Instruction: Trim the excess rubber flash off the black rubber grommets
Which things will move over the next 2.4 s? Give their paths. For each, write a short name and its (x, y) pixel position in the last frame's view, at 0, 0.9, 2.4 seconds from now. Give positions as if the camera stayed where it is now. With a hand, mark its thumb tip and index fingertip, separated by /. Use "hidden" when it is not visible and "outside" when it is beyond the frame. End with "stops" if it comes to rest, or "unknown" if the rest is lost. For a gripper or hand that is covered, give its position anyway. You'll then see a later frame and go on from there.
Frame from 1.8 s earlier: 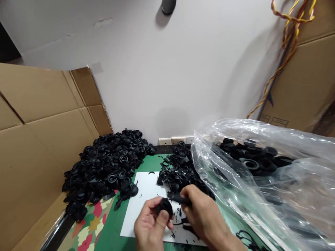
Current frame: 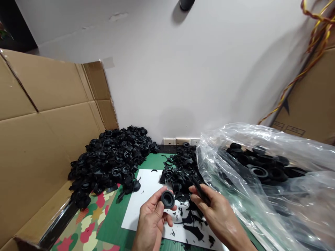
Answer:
black rubber grommet: (167, 199) (183, 217) hidden
black trimming tool: (201, 192) (204, 210) (269, 143)
left hand: (167, 197)/(167, 186) (188, 224)/(177, 196) (186, 214)/(185, 209)
right hand: (193, 194)/(189, 192) (189, 212)/(192, 227) (255, 148)/(251, 145)

